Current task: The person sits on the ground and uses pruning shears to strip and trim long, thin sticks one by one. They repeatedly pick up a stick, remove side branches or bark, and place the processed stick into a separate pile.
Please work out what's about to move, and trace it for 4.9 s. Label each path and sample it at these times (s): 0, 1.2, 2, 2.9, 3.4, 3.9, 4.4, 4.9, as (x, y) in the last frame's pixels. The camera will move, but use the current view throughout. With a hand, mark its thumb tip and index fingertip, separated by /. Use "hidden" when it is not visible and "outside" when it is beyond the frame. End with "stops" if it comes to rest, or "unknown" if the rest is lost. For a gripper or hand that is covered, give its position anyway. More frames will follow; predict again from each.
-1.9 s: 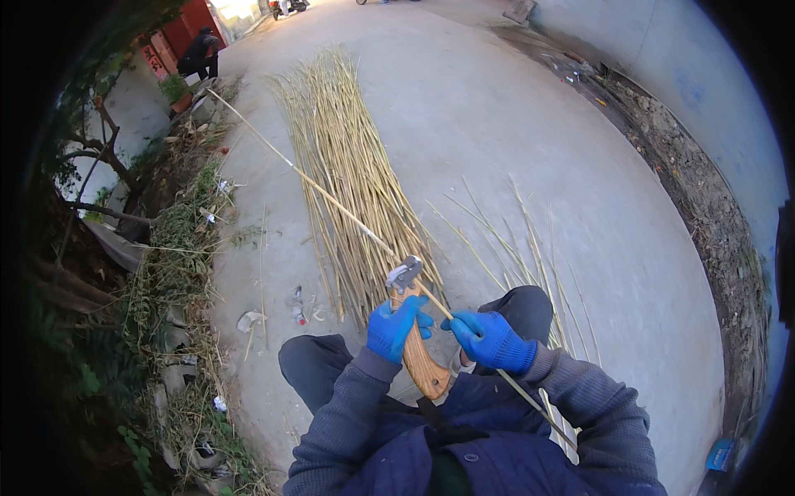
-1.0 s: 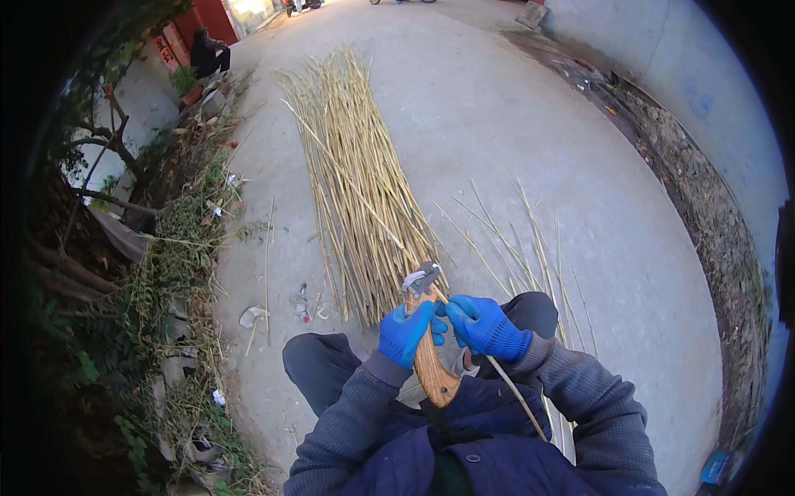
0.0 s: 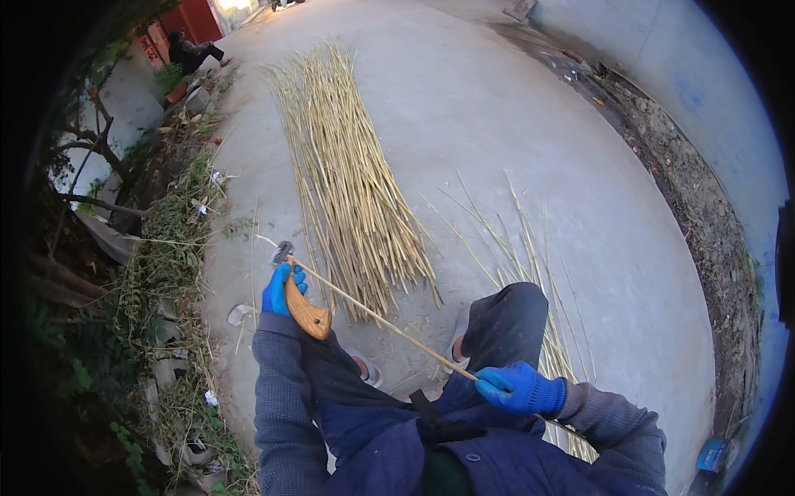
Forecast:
wooden-handled cutting tool: (294, 295) (323, 287) (337, 287) (338, 286) (325, 285) (322, 288) (348, 313) (395, 386)
long thin stick: (397, 330) (587, 387) hidden hidden hidden hidden hidden hidden
long thin stick with dark end: hidden hidden hidden (376, 188) (493, 192) (586, 192) (600, 160) (446, 153)
left hand: (281, 265)/(287, 263) (331, 264)/(331, 261) (339, 257)/(344, 260) (337, 256)/(348, 260) (319, 254)/(328, 257) (313, 258)/(321, 259) (354, 281)/(362, 282) (414, 392)/(413, 386)
right hand: (482, 392)/(482, 389) (593, 418)/(592, 418) (544, 262)/(545, 249) (413, 243)/(410, 250) (608, 312)/(608, 310) (690, 377)/(694, 368) (591, 321)/(574, 321) (447, 239)/(430, 236)

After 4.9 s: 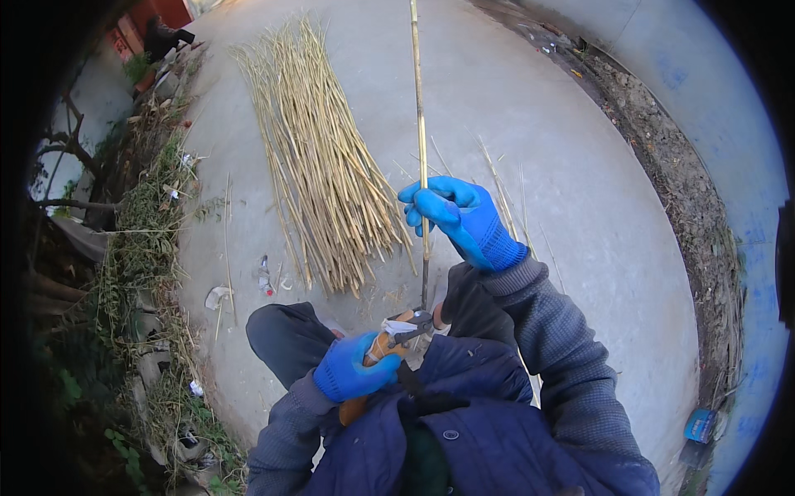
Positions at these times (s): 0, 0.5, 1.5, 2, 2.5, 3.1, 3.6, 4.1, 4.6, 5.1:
wooden-handled cutting tool: (376, 356) (373, 347) (375, 332) (246, 237) (348, 266) (235, 261) (293, 256) (174, 269) (228, 256) (274, 253)
long thin stick with dark end: (420, 105) (411, 120) (387, 145) (321, 256) (322, 197) (306, 264) (349, 252) (396, 274) (557, 263) (555, 363)
left hand: (397, 360)/(396, 354) (391, 350)/(384, 341) (389, 323)/(391, 310) (235, 209)/(241, 206) (334, 226)/(340, 225) (221, 234)/(227, 232) (274, 226)/(280, 223) (158, 253)/(162, 248) (218, 230)/(225, 224) (275, 223)/(279, 220)
right hand: (423, 194)/(404, 193) (404, 239)/(394, 238) (419, 302)/(411, 286) (473, 367)/(471, 353) (410, 279)/(402, 270) (501, 370)/(489, 347) (422, 297)/(423, 292) (607, 320)/(604, 313) (608, 330)/(608, 326) (599, 462)/(604, 458)

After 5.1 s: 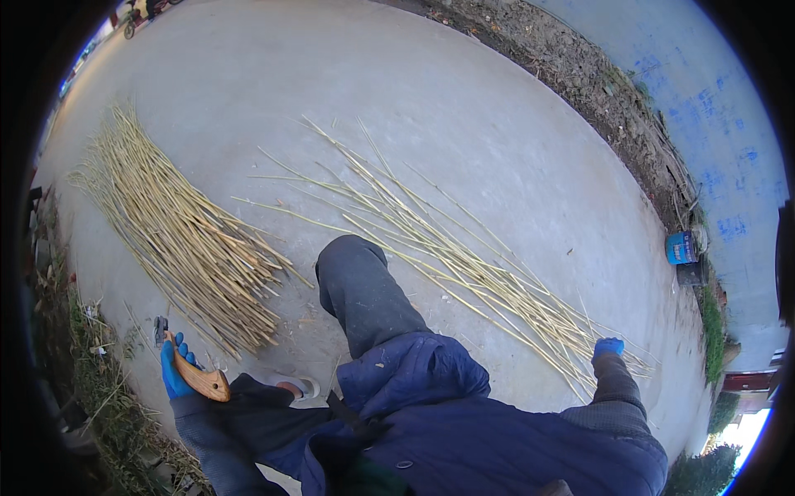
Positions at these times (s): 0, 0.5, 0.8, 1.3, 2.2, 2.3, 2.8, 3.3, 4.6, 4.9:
wooden-handled cutting tool: (184, 366) (188, 358) (189, 362) (176, 375) (184, 371) (186, 371) (186, 368) (186, 358) (304, 429) (296, 425)
long yellow-green stick: hidden hidden hidden (186, 236) (176, 236) (175, 232) (219, 141) (265, 101) (227, 102) (235, 109)
left hand: (165, 344)/(169, 333) (164, 339)/(170, 327) (165, 341)/(175, 333) (163, 364)/(180, 357) (164, 357)/(178, 347) (164, 357)/(177, 346) (157, 356)/(164, 346) (160, 348)/(167, 343) (323, 432)/(322, 416) (312, 427)/(309, 413)
right hand: (597, 350)/(601, 343) (462, 206)/(462, 194) (304, 202)/(305, 194) (220, 292)/(215, 272) (191, 248)/(192, 260) (185, 245)/(187, 256) (360, 188)/(375, 190) (516, 247)/(504, 262) (155, 94)/(157, 102) (163, 95)/(161, 104)

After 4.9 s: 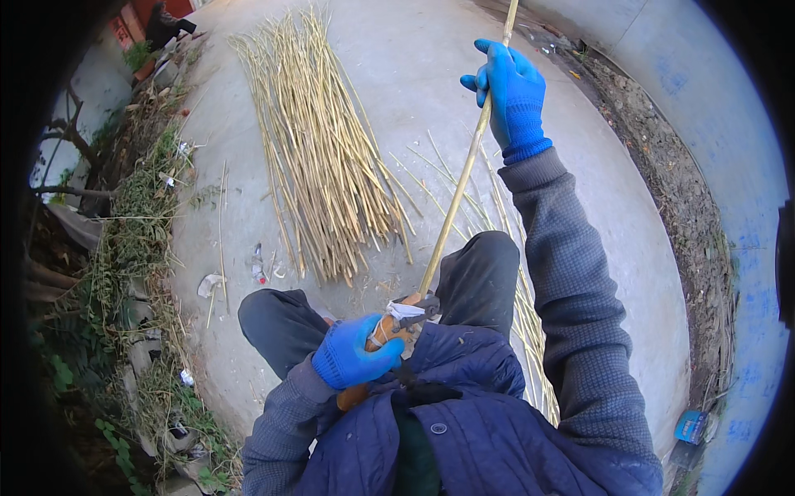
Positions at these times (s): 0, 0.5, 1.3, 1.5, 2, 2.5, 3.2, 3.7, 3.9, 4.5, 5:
wooden-handled cutting tool: (380, 339) (375, 339) (387, 353) (393, 353) (393, 351) (392, 355) (392, 319) (361, 186) (381, 193) (400, 161) (492, 207)
long yellow-green stick: (491, 93) (506, 114) (537, 122) (551, 142) (539, 157) (555, 149) (533, 83) (384, 16) (347, 22) (375, 35) (467, 59)
left hand: (400, 346)/(397, 337) (393, 355)/(382, 342) (396, 370)/(393, 354) (402, 368)/(395, 351) (396, 363)/(391, 348) (396, 368)/(389, 354) (406, 333)/(394, 316) (379, 168)/(382, 156) (389, 162)/(394, 156) (405, 116)/(406, 120) (510, 180)/(506, 183)
right hand: (495, 49)/(476, 49) (521, 64)/(490, 58) (561, 64)/(517, 45) (588, 69)/(550, 39) (582, 78)/(524, 59) (603, 56)/(553, 41) outside (427, 192)/(425, 150) (421, 191)/(418, 161) (489, 265)/(490, 253) (539, 330)/(539, 321)

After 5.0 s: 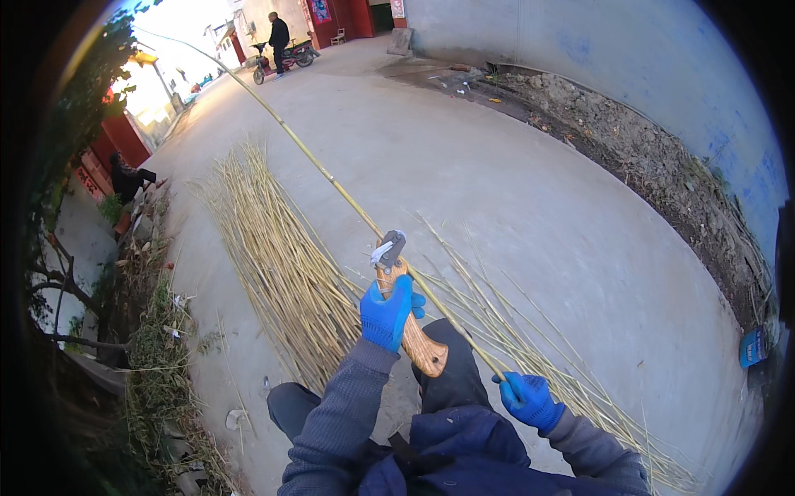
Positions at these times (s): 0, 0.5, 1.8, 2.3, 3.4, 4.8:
wooden-handled cutting tool: (400, 308) (474, 363) (294, 307) (355, 342) (299, 326) (171, 394)
long yellow-green stick: (335, 184) (362, 179) (334, 311) (341, 306) (367, 341) (497, 347)
left hand: (405, 278)/(408, 279) (491, 355)/(488, 347) (281, 279)/(287, 278) (346, 316)/(352, 315) (286, 303)/(293, 301) (158, 378)/(167, 373)
right hand: (504, 388)/(501, 381) (524, 377)/(518, 367) (529, 434)/(526, 423) (441, 383)/(440, 377) (475, 409)/(469, 406) (542, 372)/(541, 368)

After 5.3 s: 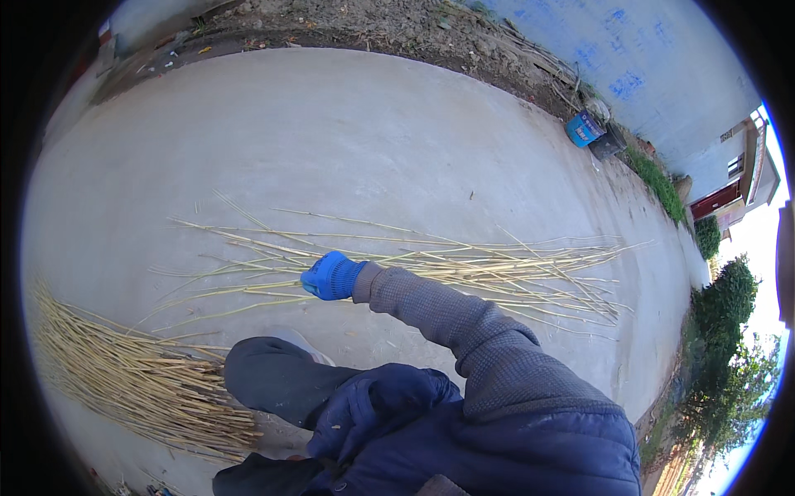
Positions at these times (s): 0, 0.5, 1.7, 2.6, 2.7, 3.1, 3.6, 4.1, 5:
wooden-handled cutting tool: outside (166, 494) (200, 466) (188, 479) (185, 477) (191, 479) (196, 464) (194, 459) outside
long yellow-green stick: (397, 264) (404, 268) (303, 266) hidden hidden hidden hidden hidden hidden
long crooked stick: hidden hidden (118, 342) (111, 373) (106, 378) (88, 397) (101, 438) (221, 171) (130, 469)
left hand: (159, 477)/(162, 469) (152, 477)/(156, 468) (177, 451)/(186, 446) (176, 476)/(194, 473) (176, 475)/(187, 467) (170, 469)/(175, 458) (169, 456)/(173, 448) (167, 451)/(171, 444) outside
right hand: (310, 285)/(317, 283) (358, 274)/(358, 276) (308, 278)/(310, 273) (206, 332)/(207, 328) (197, 332)/(199, 328) (212, 283)/(217, 274) (303, 258)/(298, 258) (552, 97)/(549, 93) (201, 419)/(210, 425)

